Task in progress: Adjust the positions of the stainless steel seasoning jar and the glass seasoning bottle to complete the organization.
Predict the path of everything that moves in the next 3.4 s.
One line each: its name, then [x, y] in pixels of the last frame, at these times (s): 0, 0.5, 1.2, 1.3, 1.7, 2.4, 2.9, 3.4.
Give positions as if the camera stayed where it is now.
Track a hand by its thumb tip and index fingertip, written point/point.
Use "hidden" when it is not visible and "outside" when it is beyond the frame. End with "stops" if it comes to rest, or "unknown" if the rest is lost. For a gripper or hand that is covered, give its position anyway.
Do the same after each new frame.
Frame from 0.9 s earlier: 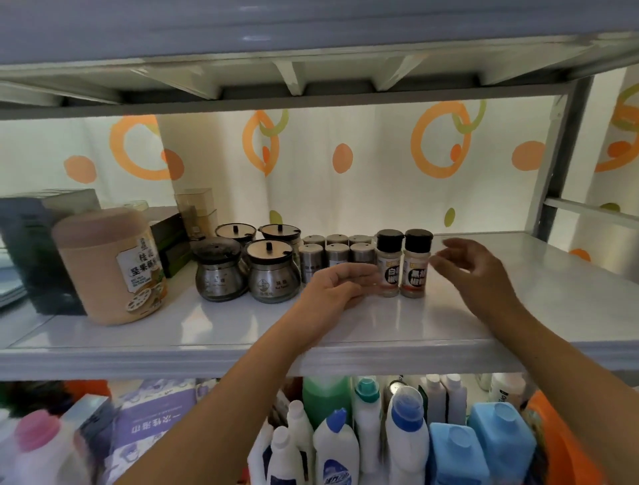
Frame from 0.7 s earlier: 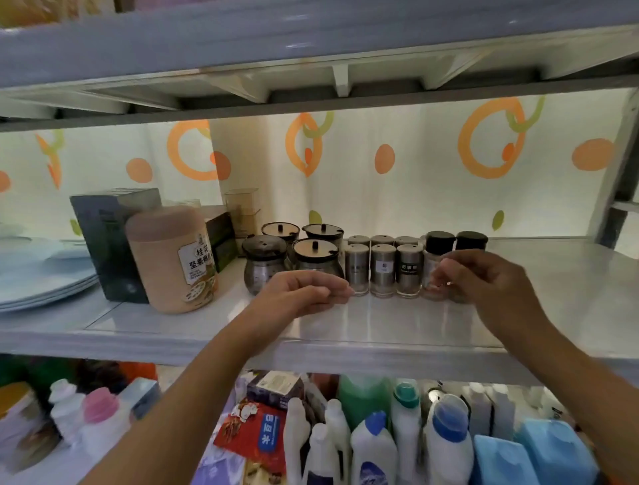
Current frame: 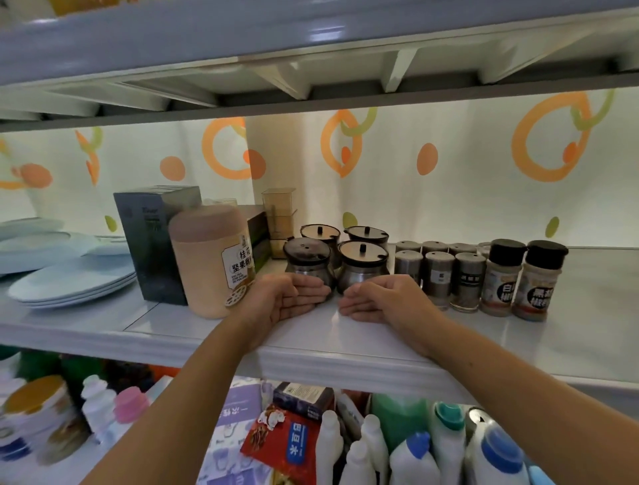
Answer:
black-capped glass white pepper bottle: [501, 278] [501, 278] [501, 278] [501, 278] [501, 278] [504, 276] [506, 275] [510, 269]
black-capped glass black pepper bottle: [537, 281] [537, 281] [537, 281] [537, 281] [537, 281] [544, 272] [545, 271] [549, 267]
left hand: [294, 292]/[322, 286] [314, 294]/[342, 281] [419, 286]/[441, 288] [418, 288]/[439, 289] [419, 289]/[437, 288] [467, 296]/[488, 294] [465, 300]/[486, 291] [427, 284]/[450, 287]
right hand: [354, 288]/[344, 295] [369, 289]/[359, 301] [476, 287]/[460, 292] [473, 286]/[458, 290] [470, 283]/[454, 287] [538, 286]/[516, 295] [531, 282]/[513, 299] [476, 285]/[456, 296]

